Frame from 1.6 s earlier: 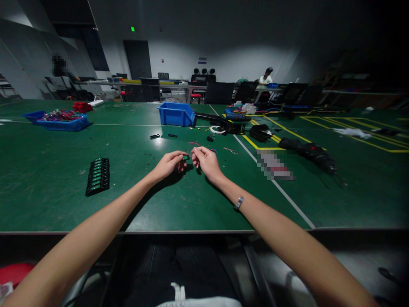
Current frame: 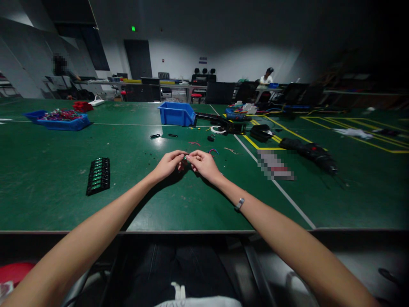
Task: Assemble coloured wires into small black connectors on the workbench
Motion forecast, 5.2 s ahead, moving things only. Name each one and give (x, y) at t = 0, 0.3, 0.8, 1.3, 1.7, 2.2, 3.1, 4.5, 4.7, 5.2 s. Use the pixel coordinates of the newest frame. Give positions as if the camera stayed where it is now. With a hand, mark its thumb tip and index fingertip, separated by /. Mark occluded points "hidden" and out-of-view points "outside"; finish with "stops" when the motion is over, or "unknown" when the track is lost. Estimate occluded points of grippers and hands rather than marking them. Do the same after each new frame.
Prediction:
right hand: (186, 156)/(190, 159) (190, 152)/(193, 155) (188, 154)/(191, 154) (187, 156)/(189, 154) (188, 156)/(187, 149) (189, 155)/(185, 151) (188, 155)/(191, 154) stops

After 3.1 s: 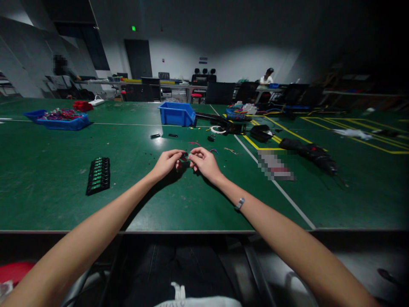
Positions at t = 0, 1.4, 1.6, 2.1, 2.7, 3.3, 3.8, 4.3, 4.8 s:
left hand: (183, 154)/(187, 153) (185, 157)/(185, 155) (186, 157)/(185, 155) (188, 159)/(187, 156) stops

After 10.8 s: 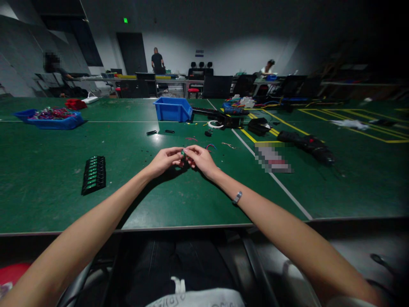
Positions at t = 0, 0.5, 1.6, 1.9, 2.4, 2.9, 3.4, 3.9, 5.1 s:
left hand: (183, 156)/(187, 151) (184, 157)/(183, 154) (184, 161)/(184, 158) (183, 159)/(184, 157) (183, 159)/(185, 156) (183, 161)/(186, 156) (182, 163)/(185, 162) (183, 163)/(187, 160) (183, 160)/(187, 154)
right hand: (184, 150)/(185, 151) (184, 154)/(184, 153) (184, 157)/(182, 157) (184, 155)/(182, 156) (186, 155)/(184, 156) (184, 157)/(185, 155) (183, 160)/(183, 160) (187, 151)/(188, 153) (184, 155)/(185, 155)

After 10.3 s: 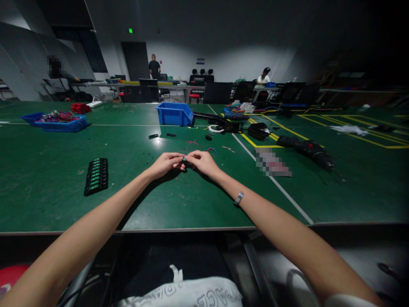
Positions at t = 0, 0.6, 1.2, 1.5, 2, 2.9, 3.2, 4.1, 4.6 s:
left hand: (184, 159)/(188, 158) (184, 159)/(188, 157) (184, 159)/(188, 158) (184, 158)/(188, 158) (185, 156)/(189, 155) (187, 153)/(189, 153) (187, 153)/(188, 153) (185, 152)/(183, 151) (187, 153)/(184, 163)
right hand: (185, 157)/(186, 160) (185, 157)/(185, 160) (185, 158)/(186, 159) (185, 156)/(188, 158) (186, 154)/(182, 157) (186, 152)/(181, 155) (185, 152)/(182, 153) (186, 152)/(184, 162) (185, 151)/(186, 161)

